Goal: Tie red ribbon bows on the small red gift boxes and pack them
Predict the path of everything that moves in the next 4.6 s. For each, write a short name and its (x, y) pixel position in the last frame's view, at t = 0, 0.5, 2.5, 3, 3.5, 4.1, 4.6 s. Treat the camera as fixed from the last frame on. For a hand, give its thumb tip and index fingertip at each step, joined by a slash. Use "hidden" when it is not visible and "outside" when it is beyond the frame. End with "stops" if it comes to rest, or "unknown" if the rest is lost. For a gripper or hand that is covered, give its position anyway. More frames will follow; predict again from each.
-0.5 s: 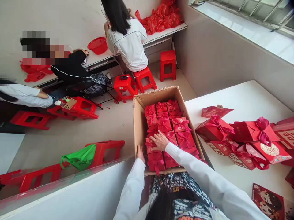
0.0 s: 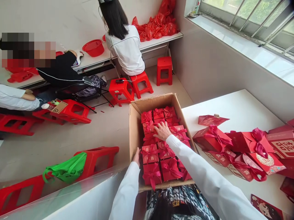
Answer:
red gift bag with cartoon couple: hidden hidden (273, 205) (273, 205) (281, 212) (285, 210) (273, 196)
left hand: (139, 147)/(144, 148) (144, 146)/(151, 150) (178, 112)/(177, 108) unknown
right hand: (153, 136)/(154, 129) (152, 132)/(156, 128) (222, 172)/(215, 168) outside outside unknown

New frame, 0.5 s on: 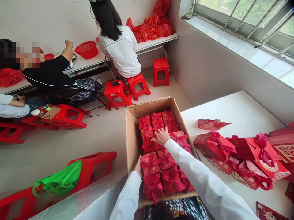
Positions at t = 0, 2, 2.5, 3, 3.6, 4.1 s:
red gift bag with cartoon couple: hidden (280, 213) (280, 213) outside (292, 218) (279, 203)
left hand: (143, 154)/(151, 158) (178, 117)/(177, 113) unknown
right hand: (151, 139)/(155, 135) (229, 186)/(221, 180) outside outside unknown

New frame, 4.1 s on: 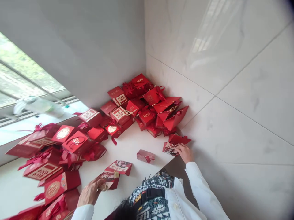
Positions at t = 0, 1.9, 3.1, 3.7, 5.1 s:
red gift bag with cartoon couple: (107, 180) (160, 145) (157, 154) stops
red gift bag with cartoon couple: (119, 167) (119, 167) (143, 142) (142, 140) (142, 140)
left hand: (99, 186)/(105, 180) (160, 150)/(160, 145) outside outside unknown
right hand: (177, 147)/(177, 146) (163, 139)/(159, 136) (141, 142)/(144, 138) outside (124, 195)/(118, 193)

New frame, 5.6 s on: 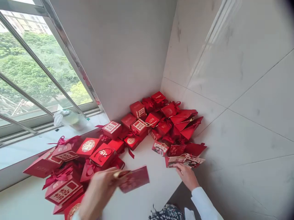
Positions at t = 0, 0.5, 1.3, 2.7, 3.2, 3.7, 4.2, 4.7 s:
red gift box with gold script and cord: (153, 120) (153, 120) (151, 119) (128, 173) (121, 175) (112, 177) stops
red gift box with gold script and cord: (164, 127) (164, 127) (164, 127) (164, 127) (164, 127) (163, 127) (156, 128) (154, 131)
right hand: (178, 169)/(172, 169) (185, 159)/(180, 159) (153, 121)/(154, 112) (133, 145)/(134, 141) unknown

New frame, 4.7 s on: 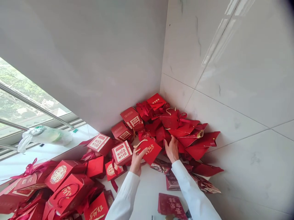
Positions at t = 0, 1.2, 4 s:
red gift box with gold script and cord: (150, 150) (126, 219) hidden
small dark red gift box with ribbon: (165, 136) (123, 184) (136, 156)
left hand: (147, 148)/(142, 146) (114, 208)/(110, 194) (146, 117)/(144, 102)
right hand: (164, 140)/(169, 135) (125, 182)/(128, 171) (154, 100)/(156, 101)

